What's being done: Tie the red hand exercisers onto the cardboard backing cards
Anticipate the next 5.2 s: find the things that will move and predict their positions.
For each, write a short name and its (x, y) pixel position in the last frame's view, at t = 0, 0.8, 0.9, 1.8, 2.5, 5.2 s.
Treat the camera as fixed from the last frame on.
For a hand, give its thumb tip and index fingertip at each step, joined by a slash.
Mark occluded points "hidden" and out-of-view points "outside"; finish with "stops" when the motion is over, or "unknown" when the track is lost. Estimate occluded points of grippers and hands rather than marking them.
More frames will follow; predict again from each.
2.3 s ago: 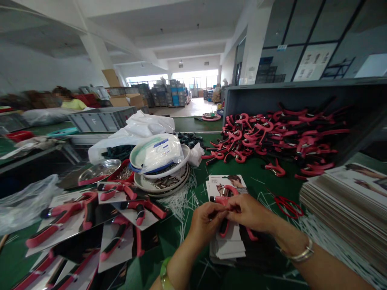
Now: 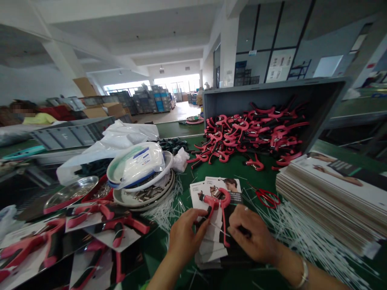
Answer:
red hand exerciser: (218, 206) (218, 205) (217, 204) (216, 205) (74, 228) (74, 228)
printed cardboard backing card: (223, 216) (223, 215) (224, 214) (221, 215) (77, 238) (77, 238)
red-handled scissors: (265, 197) (268, 199) (265, 216) (249, 218) (253, 225) hidden
white zip tie: (218, 228) (220, 209) (220, 209) (219, 209) hidden hidden
left hand: (206, 222)/(208, 216) (216, 216)/(217, 223) (216, 215)/(216, 222) (219, 217)/(217, 224) (192, 201)/(184, 193) (204, 212)/(194, 209)
right hand: (234, 222)/(236, 228) (258, 203)/(256, 190) (254, 219)/(245, 205) (237, 212)/(237, 220) (246, 240)/(241, 231) (247, 184)/(252, 186)

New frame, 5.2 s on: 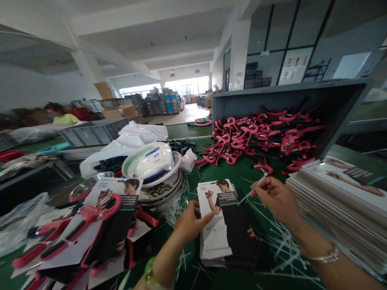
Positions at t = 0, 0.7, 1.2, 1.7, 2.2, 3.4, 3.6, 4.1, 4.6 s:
printed cardboard backing card: (225, 216) (211, 206) (217, 209) (229, 215) (215, 210) (218, 203) (217, 202) (219, 203) (214, 205)
white zip tie: (252, 191) (223, 215) (215, 207) hidden hidden (208, 201) (209, 203) (212, 196) hidden
left hand: (209, 211)/(200, 208) (201, 201)/(196, 198) (213, 207)/(203, 200) (215, 212)/(211, 197) (204, 205)/(211, 201) (207, 203)/(204, 193) (209, 204)/(203, 191) (209, 203)/(203, 194) (205, 206)/(200, 193)
right hand: (252, 186)/(257, 189) (240, 221)/(227, 217) (232, 218)/(217, 215) (235, 201)/(229, 205) (219, 186)/(215, 189) (228, 187)/(222, 186) (234, 184)/(230, 177) (229, 190)/(226, 181) (271, 220)/(267, 220)

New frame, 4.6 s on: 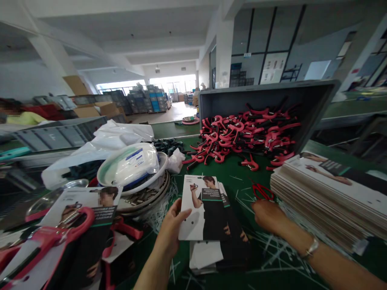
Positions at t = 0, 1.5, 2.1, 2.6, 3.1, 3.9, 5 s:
printed cardboard backing card: (204, 208) (211, 211) (207, 205) (205, 201) (208, 198) (211, 193) (215, 195)
white zip tie: hidden (208, 199) (204, 196) (203, 185) (209, 178) (215, 178) (217, 179)
white zip tie: hidden (231, 193) (220, 224) (212, 221) (203, 212) (197, 204) (203, 204)
left hand: (194, 211)/(189, 196) (203, 225)/(196, 204) (196, 217)/(191, 207) (196, 213)/(189, 205) (197, 209)/(199, 205) (201, 201)/(201, 206) (209, 194)/(211, 198)
right hand: (259, 216)/(256, 216) (240, 206)/(242, 206) (243, 225)/(243, 229) (230, 223)/(232, 226) (210, 209)/(212, 214) (219, 213)/(216, 205) (224, 217)/(221, 207)

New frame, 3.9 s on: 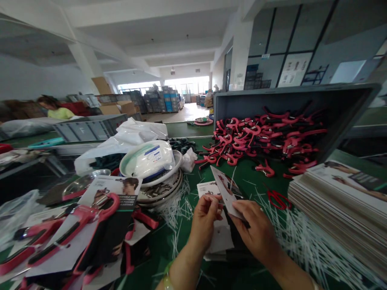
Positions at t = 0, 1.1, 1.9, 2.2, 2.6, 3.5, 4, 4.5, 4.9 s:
printed cardboard backing card: (227, 193) (230, 196) (228, 202) (230, 204) (228, 201) (231, 213) (231, 213) (228, 211) (226, 209)
red hand exerciser: (265, 169) (265, 169) (265, 169) (265, 169) (265, 169) (254, 177) (252, 174) (253, 153) (225, 185)
white zip tie: (216, 201) (223, 202) (207, 209) (204, 210) (206, 208) (216, 218) stops
left hand: (218, 199)/(217, 205) (227, 194)/(227, 199) (213, 215)/(209, 202) (214, 217)/(211, 203) (212, 217)/(206, 196) (205, 216)/(206, 202) (213, 223)/(202, 205) unknown
right hand: (235, 213)/(233, 205) (240, 218)/(237, 208) (225, 229)/(221, 213) (236, 220)/(231, 216) (230, 210)/(229, 209) (256, 179)/(248, 173) (261, 177)/(250, 169) (256, 160)/(254, 154) (234, 183)/(228, 178)

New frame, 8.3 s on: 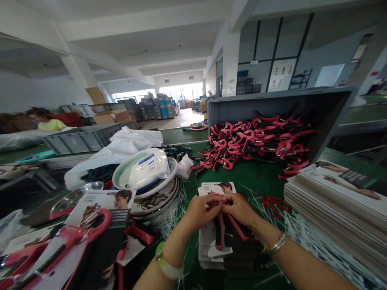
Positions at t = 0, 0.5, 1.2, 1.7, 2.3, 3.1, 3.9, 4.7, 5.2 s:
printed cardboard backing card: (221, 224) (221, 224) (222, 212) (222, 214) (221, 212) (217, 210) stops
red hand exerciser: (220, 209) (222, 208) (217, 203) (216, 204) (217, 205) (215, 201) stops
white zip tie: hidden hidden hidden hidden (212, 222) (209, 221) (210, 217) (216, 218) (212, 215)
left hand: (220, 206)/(224, 203) (220, 199)/(221, 202) (217, 212)/(214, 200) (210, 211)/(204, 199) (211, 224)/(208, 216) (207, 225)/(205, 213) (206, 215)/(209, 214) (208, 218)/(211, 216) (200, 212)/(202, 213)
right hand: (219, 205)/(223, 208) (221, 204)/(220, 205) (220, 201)/(217, 203) (227, 210)/(222, 211) (232, 233)/(225, 229) (224, 233)/(220, 234) (214, 218)/(211, 205) (220, 219)/(219, 221) (218, 216)/(216, 219)

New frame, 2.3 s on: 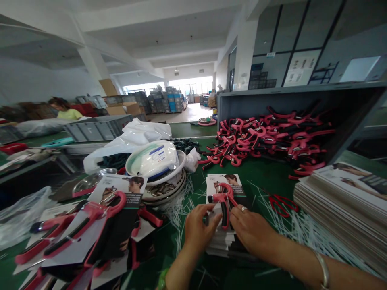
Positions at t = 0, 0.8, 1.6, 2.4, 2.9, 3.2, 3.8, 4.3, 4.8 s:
white zip tie: (219, 214) (215, 213) (216, 209) (222, 211) (218, 207) (218, 207) (223, 211) (237, 214) (249, 207)
left hand: (218, 215)/(215, 207) (214, 216)/(212, 205) (213, 207)/(217, 206) (215, 209)/(218, 208) (208, 203)/(210, 204) (208, 203)/(209, 207) (212, 204)/(207, 213) (224, 226)/(222, 215) (220, 221)/(216, 207)
right hand: (238, 225)/(231, 221) (231, 225)/(227, 225) (221, 210)/(219, 198) (227, 211)/(226, 213) (225, 208)/(223, 211) (229, 212)/(230, 216) (234, 207)/(240, 217) (243, 203)/(253, 217) (262, 203)/(274, 219)

